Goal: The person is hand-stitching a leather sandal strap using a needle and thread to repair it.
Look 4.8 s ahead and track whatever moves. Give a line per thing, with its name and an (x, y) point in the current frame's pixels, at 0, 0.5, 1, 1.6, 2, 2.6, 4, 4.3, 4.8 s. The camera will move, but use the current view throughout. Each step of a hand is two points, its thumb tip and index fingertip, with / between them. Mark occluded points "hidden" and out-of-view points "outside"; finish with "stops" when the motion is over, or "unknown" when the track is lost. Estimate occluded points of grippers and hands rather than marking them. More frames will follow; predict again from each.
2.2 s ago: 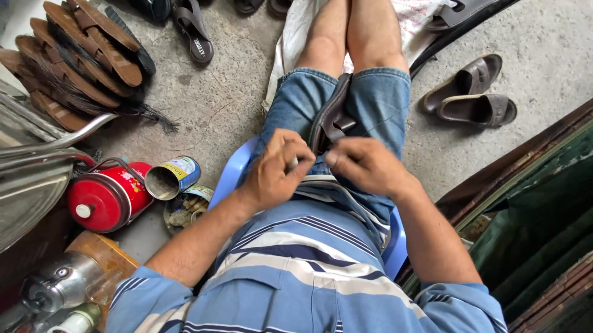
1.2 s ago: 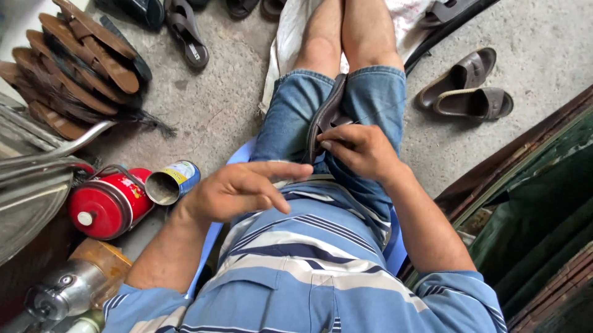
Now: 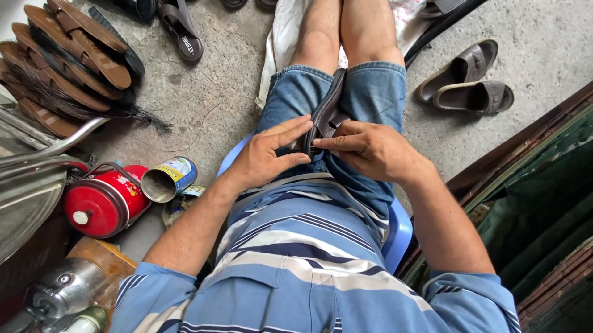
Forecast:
dark brown leather sandal with stitched sole: (327, 111) (327, 112) (325, 114) (325, 111) (323, 112) (327, 110) (322, 118) (324, 111) (330, 87)
metal stitching needle with thread: hidden (308, 149) (309, 147) (306, 148) (311, 150) (319, 154) hidden hidden hidden
left hand: (310, 160)/(312, 124) (315, 162)/(319, 127) (300, 163)/(299, 154) (295, 152)/(293, 133) (300, 154)/(317, 138) (313, 154)/(314, 151) (296, 157)/(304, 142) (314, 159)/(309, 117) (318, 154)/(312, 113)
right hand: (337, 152)/(316, 142) (328, 156)/(316, 149) (326, 154)/(321, 146) (324, 158)/(314, 148) (376, 150)/(353, 133) (321, 156)/(326, 165) (318, 148)/(317, 141) (318, 154)/(314, 150) (327, 157)/(330, 154)

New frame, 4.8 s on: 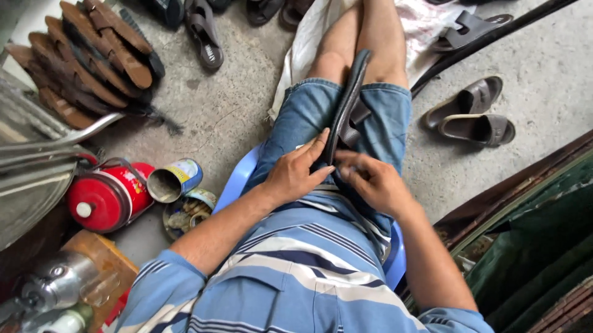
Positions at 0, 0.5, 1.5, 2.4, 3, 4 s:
left hand: (330, 169)/(328, 129) (316, 157)/(322, 127) (336, 162)/(343, 128) (323, 166)/(324, 146) (346, 164)/(350, 157) (314, 163)/(322, 145)
right hand: (341, 172)/(343, 170) (362, 165)/(345, 155) (352, 161)/(339, 153) (351, 163)/(341, 153) (394, 167)/(370, 146) (372, 156)/(366, 136)

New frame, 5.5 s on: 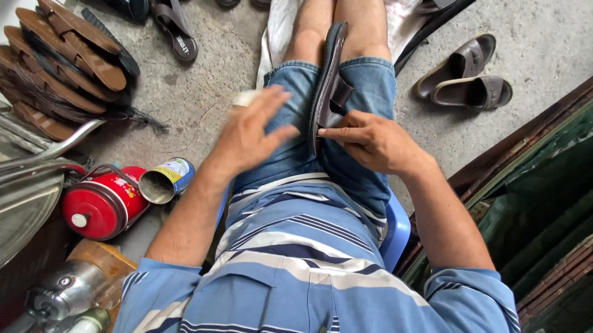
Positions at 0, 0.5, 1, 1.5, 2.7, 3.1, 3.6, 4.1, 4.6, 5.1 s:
left hand: (295, 129)/(292, 96) (319, 149)/(321, 114) (321, 150)/(322, 112) (312, 151)/(317, 145) (315, 148)/(317, 145) (310, 168)/(316, 164) (306, 205)/(317, 214) (302, 150)/(309, 132) (303, 140)/(306, 107) (315, 148)/(316, 110)
right hand: (343, 141)/(320, 131) (345, 149)/(323, 138) (334, 142)/(327, 138) (335, 144)/(325, 137) (328, 137)/(338, 142) (467, 69)/(458, 86) (329, 128)/(324, 126) (327, 137)/(329, 133) (345, 142)/(323, 133) (348, 140)/(322, 129)

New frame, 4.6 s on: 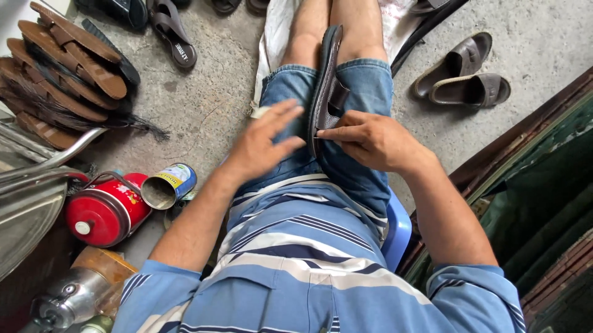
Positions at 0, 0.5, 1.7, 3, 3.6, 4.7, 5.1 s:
metal stitching needle with thread: hidden hidden (315, 137) (336, 135) hidden hidden hidden
left hand: (301, 142)/(303, 109) (313, 150)/(313, 112) (289, 161)/(293, 157) (323, 138)/(324, 131) (317, 134)/(318, 125) (306, 139)/(308, 138) (311, 152)/(313, 149)
right hand: (343, 143)/(321, 134) (345, 140)/(319, 131) (335, 142)/(325, 137) (333, 147)/(330, 114) (321, 124)/(322, 115) (322, 146)/(321, 141) (329, 150)/(327, 146)

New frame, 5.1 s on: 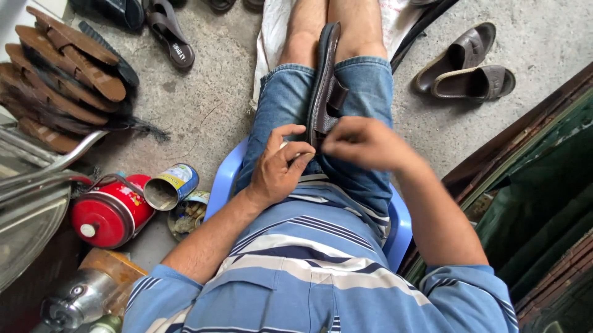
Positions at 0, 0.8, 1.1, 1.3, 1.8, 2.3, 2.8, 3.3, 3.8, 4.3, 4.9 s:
metal stitching needle with thread: hidden hidden hidden (325, 140) (317, 134) (318, 134) (319, 136) (315, 137) (329, 131) (346, 124) hidden
left hand: (309, 153)/(312, 150) (294, 189)/(291, 204) (302, 148)/(309, 131) (286, 140)/(296, 127) (309, 145)/(312, 105) (315, 147)/(316, 111) (324, 147)/(324, 110) (305, 150)/(311, 146) (299, 144)/(324, 130) (325, 136)/(325, 129) (314, 151)/(316, 146)
right hand: (327, 150)/(326, 146) (321, 123)/(321, 121) (323, 127)/(324, 124) (327, 150)/(327, 137) (341, 138)/(320, 129) (345, 140)/(319, 131) (340, 141)/(325, 135) (333, 144)/(323, 137) (357, 156)/(330, 136) (351, 153)/(344, 117) (322, 151)/(325, 145)

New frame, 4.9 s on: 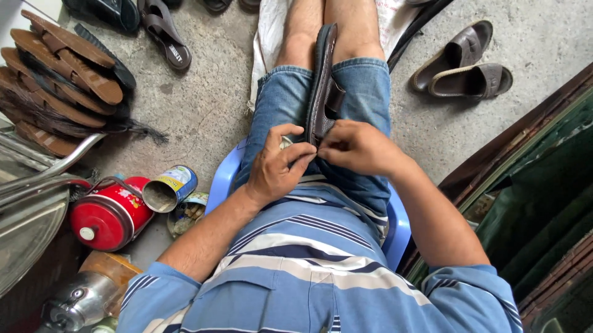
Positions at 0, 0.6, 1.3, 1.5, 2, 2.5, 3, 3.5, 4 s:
metal stitching needle with thread: hidden hidden (327, 138) (348, 131) (325, 134) (318, 133) (315, 134) stops
left hand: (310, 154)/(313, 149) (300, 214)/(313, 217) (238, 120)/(247, 138) (260, 123)/(252, 110) (315, 154)/(307, 117) (310, 149)/(307, 114) (317, 151)/(318, 120) (302, 144)/(307, 132) (299, 139)/(300, 127)
right hand: (319, 154)/(321, 147) (326, 125)/(326, 125) (346, 141)/(342, 122) (352, 138)/(353, 115) (343, 143)/(330, 125) (335, 140)/(319, 129) (341, 145)/(323, 135) (330, 145)/(324, 137) (327, 143)/(320, 134)

